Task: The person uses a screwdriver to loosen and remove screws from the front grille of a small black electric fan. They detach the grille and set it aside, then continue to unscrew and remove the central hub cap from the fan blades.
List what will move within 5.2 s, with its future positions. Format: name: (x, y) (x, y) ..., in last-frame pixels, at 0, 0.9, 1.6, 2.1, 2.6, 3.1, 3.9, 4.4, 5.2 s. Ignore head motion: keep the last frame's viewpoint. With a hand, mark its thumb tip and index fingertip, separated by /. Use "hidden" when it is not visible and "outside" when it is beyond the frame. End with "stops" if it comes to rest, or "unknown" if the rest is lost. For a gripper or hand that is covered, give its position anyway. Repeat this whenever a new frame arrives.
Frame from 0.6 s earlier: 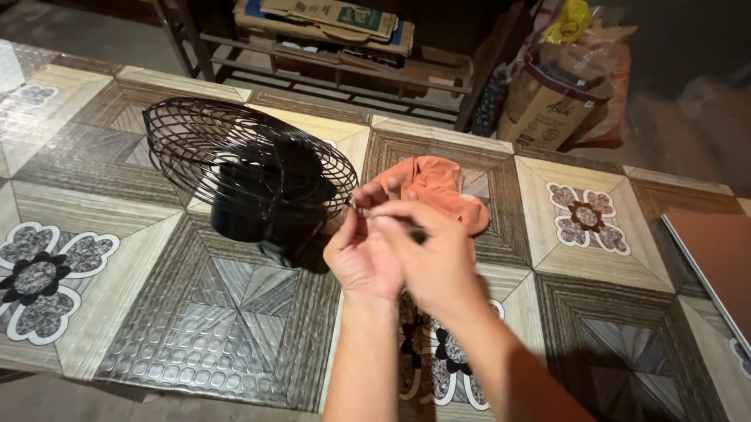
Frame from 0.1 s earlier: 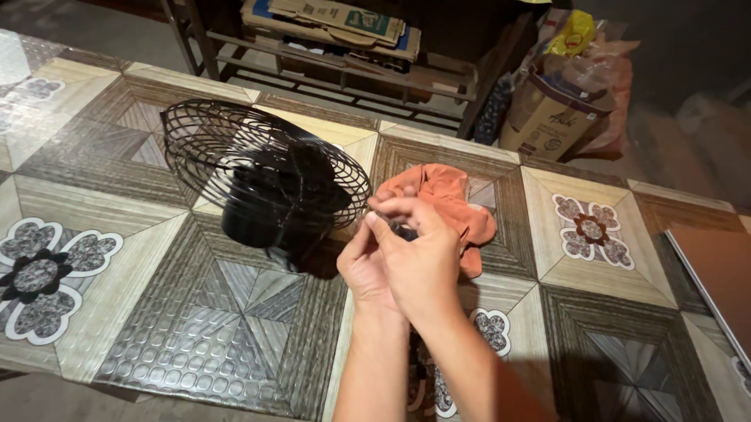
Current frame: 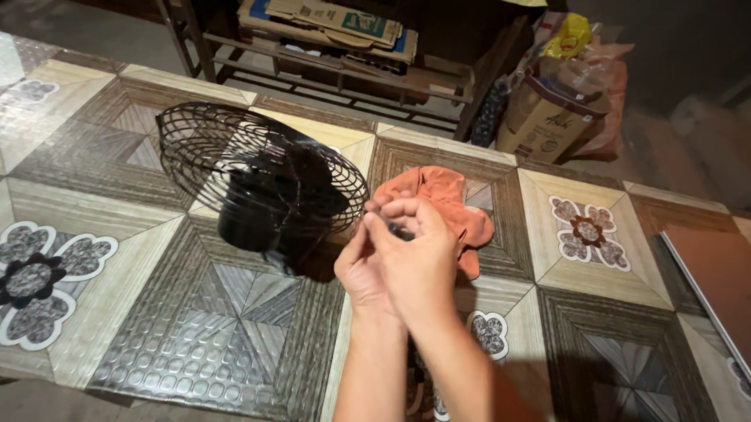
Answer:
small black-handled screwdriver: (399, 230) (435, 251) hidden hidden hidden hidden hidden hidden hidden
left hand: (361, 220)/(371, 206) (360, 226)/(368, 214) (358, 221)/(365, 211) (352, 234)/(373, 207) (348, 229)/(364, 215) (351, 231)/(360, 222) (345, 256)/(355, 239) (340, 259)/(354, 244) (351, 232)/(364, 203)
right hand: (369, 215)/(380, 213) (409, 240)/(412, 233) (441, 300)/(448, 273) (361, 222)/(364, 208) (358, 224)/(363, 217) (368, 226)/(372, 214) (366, 236)/(373, 215) (362, 231)/(373, 217) (350, 233)/(357, 216)

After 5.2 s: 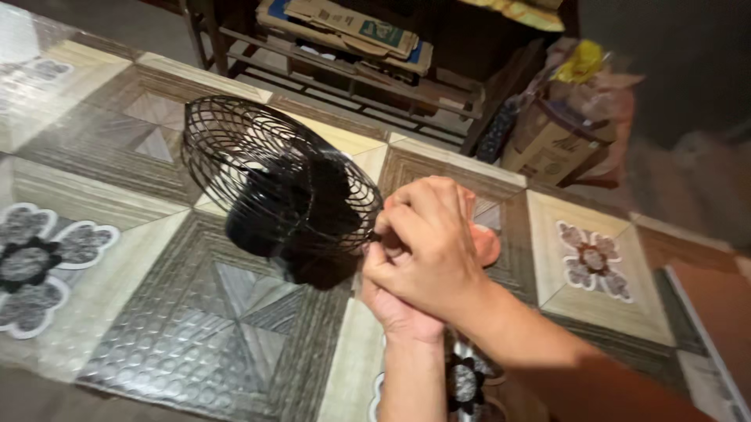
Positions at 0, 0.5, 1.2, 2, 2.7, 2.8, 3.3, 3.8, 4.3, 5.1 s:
left hand: (371, 243)/(387, 215) (371, 251)/(396, 211) (365, 242)/(377, 232) (366, 245)/(385, 228) (369, 253)/(395, 229) (368, 245)/(398, 227) (369, 242)/(385, 237) (366, 248)/(378, 234) (365, 249)/(382, 236) (351, 258)/(357, 248)
right hand: (377, 247)/(387, 231) (389, 247)/(390, 230) (384, 243)/(383, 227) (383, 241)/(380, 226) (382, 238)/(385, 236) (381, 235)/(383, 236) (388, 230)/(386, 226) (390, 238)/(384, 224) (382, 246)/(379, 224) (396, 249)/(385, 228)

